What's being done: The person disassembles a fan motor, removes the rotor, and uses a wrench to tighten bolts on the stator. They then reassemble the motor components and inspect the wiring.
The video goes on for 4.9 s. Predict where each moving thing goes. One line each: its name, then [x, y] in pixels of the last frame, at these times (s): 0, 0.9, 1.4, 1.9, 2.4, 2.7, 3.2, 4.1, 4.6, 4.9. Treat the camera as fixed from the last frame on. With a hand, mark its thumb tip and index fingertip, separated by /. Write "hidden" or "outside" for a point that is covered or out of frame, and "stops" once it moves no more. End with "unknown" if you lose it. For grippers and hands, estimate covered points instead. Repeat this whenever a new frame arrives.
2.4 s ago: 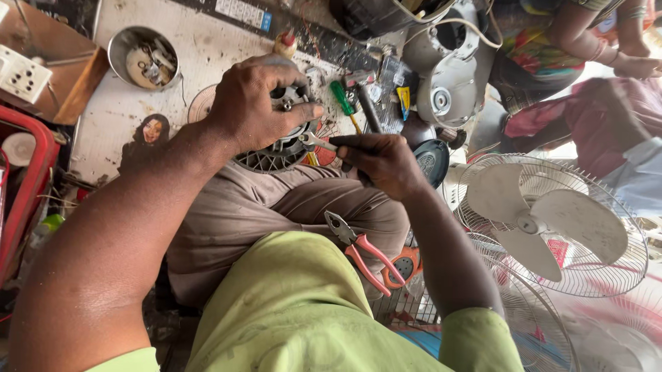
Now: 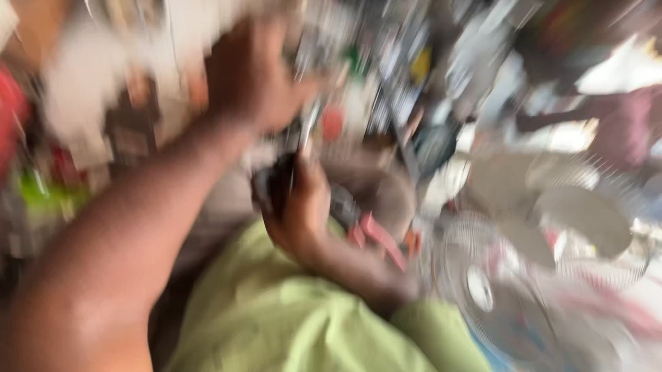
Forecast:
metal electric motor: [281, 77] [290, 71] [279, 77] [288, 63] [295, 90] [290, 87] [294, 78] [293, 74] [248, 80] [258, 84]
small steel wrench: [308, 126] [333, 136] [332, 98] [338, 97] [340, 128] [341, 119] [310, 125] [346, 117] [325, 96] [328, 98]
left hand: [351, 69]/[302, 19] [336, 93]/[319, 30] [280, 118]/[287, 36] [337, 74]/[301, 37] [329, 104]/[326, 69] [329, 99]/[326, 69] [332, 87]/[324, 59] [331, 89]/[312, 53] [280, 82]/[277, 63] [288, 83]/[283, 61]
right hand: [295, 143]/[283, 165] [330, 137]/[314, 146] [349, 117]/[340, 100] [328, 100]/[325, 112] [364, 149]/[359, 139] [360, 125]/[358, 118] [308, 162]/[309, 149] [369, 122]/[367, 111] [314, 87]/[310, 78] [316, 89]/[309, 89]

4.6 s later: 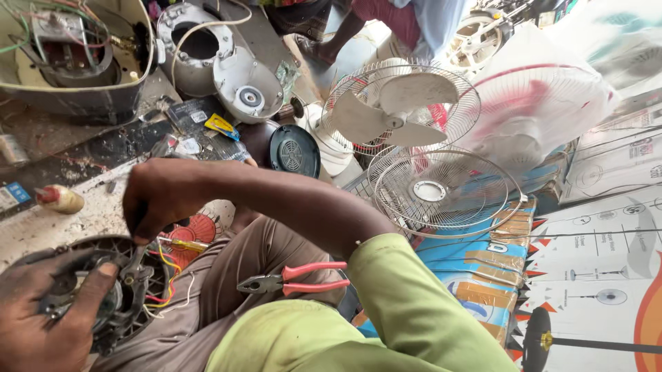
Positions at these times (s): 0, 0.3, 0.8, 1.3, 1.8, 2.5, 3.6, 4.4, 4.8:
metal electric motor: [85, 298] [91, 296] [91, 291] [101, 266] [106, 265] [81, 274] [102, 264] stops
small steel wrench: [137, 258] [144, 252] [152, 276] [193, 230] [170, 229] [165, 258] [175, 225] [192, 219] [177, 215]
left hand: [112, 269]/[94, 259] [114, 268]/[92, 259] [99, 264]/[76, 267] [124, 234]/[58, 231] [138, 240]/[80, 228] [116, 240]/[55, 253] [135, 234]/[100, 240] [129, 229]/[83, 230] [127, 231]/[89, 235]
right hand: [116, 268]/[111, 261] [123, 263]/[124, 264] [155, 280]/[150, 281] [219, 232]/[212, 224] [188, 222]/[178, 215] [199, 284]/[192, 269] [187, 219]/[187, 212] [217, 211]/[211, 207] [195, 210]/[191, 204]

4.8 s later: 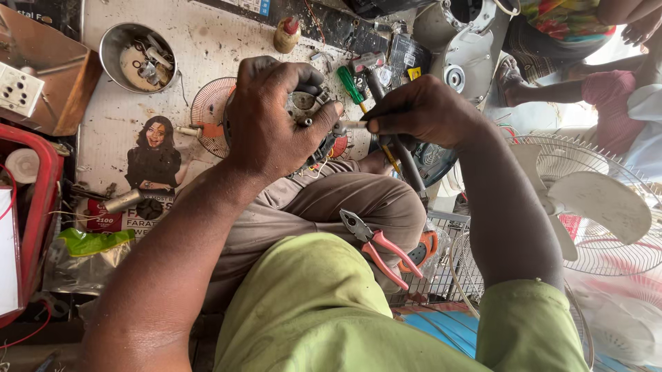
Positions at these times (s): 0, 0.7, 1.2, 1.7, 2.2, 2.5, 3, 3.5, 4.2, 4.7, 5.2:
metal electric motor: [300, 114] [295, 109] [303, 112] [299, 108] [303, 108] [304, 116] [303, 114] [297, 109] [301, 126] [301, 128] [297, 123]
small steel wrench: [353, 125] [324, 147] [351, 135] [344, 135] [355, 140] [351, 136] [330, 153] [344, 141] [348, 153] [340, 168] [328, 176]
left hand: [335, 108]/[316, 87] [333, 98]/[310, 94] [333, 111]/[313, 91] [332, 108]/[313, 97] [337, 109]/[318, 95] [336, 117]/[316, 104] [325, 107]/[308, 104] [324, 107]/[305, 93] [335, 122]/[323, 113] [336, 123]/[326, 116] [331, 114]/[311, 107]
right hand: [370, 134]/[366, 126] [338, 141]/[325, 150] [370, 147]/[368, 137] [333, 156]/[334, 133] [376, 158]/[372, 149] [367, 141]/[366, 132] [323, 158]/[317, 154] [362, 157]/[356, 149] [358, 152]/[366, 155] [354, 176]/[348, 199] [307, 219]/[303, 184]

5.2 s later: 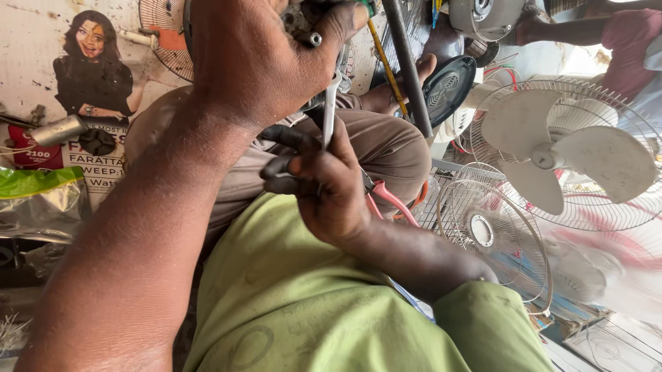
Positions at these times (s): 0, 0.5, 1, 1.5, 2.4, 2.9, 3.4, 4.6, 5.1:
metal electric motor: [298, 26] [289, 2] outside [297, 11] [314, 33] [314, 53] [286, 33] [279, 19] [371, 51]
small steel wrench: [330, 109] [315, 81] [360, 80] [356, 59] [351, 86] [347, 108] [331, 100] hidden hidden
pink-handled pliers: [375, 191] [375, 191] [375, 191] [375, 191] [375, 191] [375, 191] [375, 191] [359, 168] [480, 129]
left hand: [347, 16]/[319, 2] outside outside [341, 19]/outside [353, 50]/[338, 14] [354, 77]/[338, 35] [342, 69]/[323, 14] [211, 10]/outside [366, 82]/[364, 2]
right hand: [302, 161]/[298, 117] [265, 108]/[297, 73] [363, 111]/[351, 97] [383, 68]/[373, 64] [368, 95]/[371, 117] [372, 115]/[369, 140] [342, 122]/[334, 140] [371, 197]/[381, 200] [460, 199]/[442, 187]

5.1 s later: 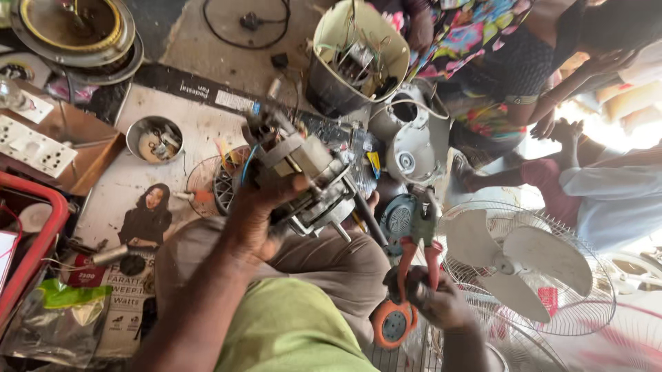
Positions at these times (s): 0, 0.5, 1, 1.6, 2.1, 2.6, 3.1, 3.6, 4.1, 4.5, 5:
metal electric motor: [302, 176] [243, 81] [224, 43] [218, 55] [224, 59] [231, 66] [218, 54] [221, 85] [271, 99] stops
pink-handled pliers: [422, 238] [347, 215] [337, 212] [322, 197] [307, 188] [306, 200] [316, 199] [359, 214] [343, 186] [339, 175] [372, 195]
left hand: [297, 186]/[299, 158] [289, 140]/[268, 80] [292, 103]/[248, 42] [257, 62]/[231, 32] [261, 56]/[230, 28] [277, 83]/[256, 55] [258, 69]/[245, 51] [166, 50]/[218, 41] [222, 71]/[256, 50] [229, 72]/[267, 57] [248, 64]/[275, 65]
right hand: [420, 295]/[405, 289] [344, 265]/[344, 255] [334, 262]/[331, 253] [322, 247]/[319, 232] [305, 234]/[306, 203] [318, 249]/[308, 230] [319, 251]/[319, 235] [330, 272]/[332, 253] [351, 190]/[325, 191] [341, 208]/[306, 226] [352, 242]/[342, 219]

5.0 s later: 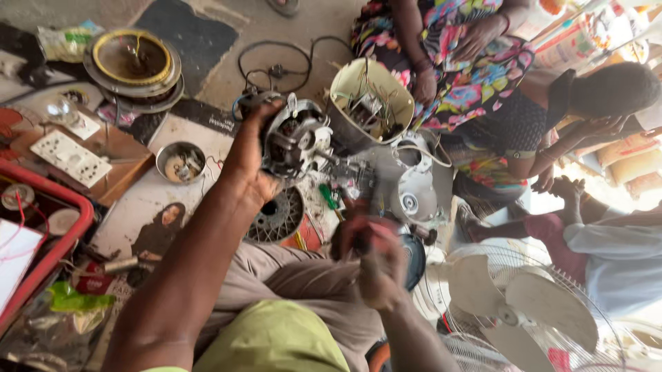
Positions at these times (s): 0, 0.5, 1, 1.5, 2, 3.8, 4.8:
metal electric motor: [292, 136] [295, 139] [293, 131] [315, 141] [313, 143] [370, 154] [347, 143]
pink-handled pliers: [374, 219] [328, 203] [343, 321] [337, 314] stops
left hand: [276, 102]/[298, 105] [280, 104]/[294, 108] [309, 174]/[305, 137] [330, 164]/[322, 139] [341, 166]/[329, 137] unknown
right hand: [354, 264]/[345, 243] [329, 229]/[320, 237] [358, 355]/[358, 345] [343, 215]/[341, 212] [356, 203]/[343, 214] [416, 180]/[367, 161] [360, 194]/[345, 192]

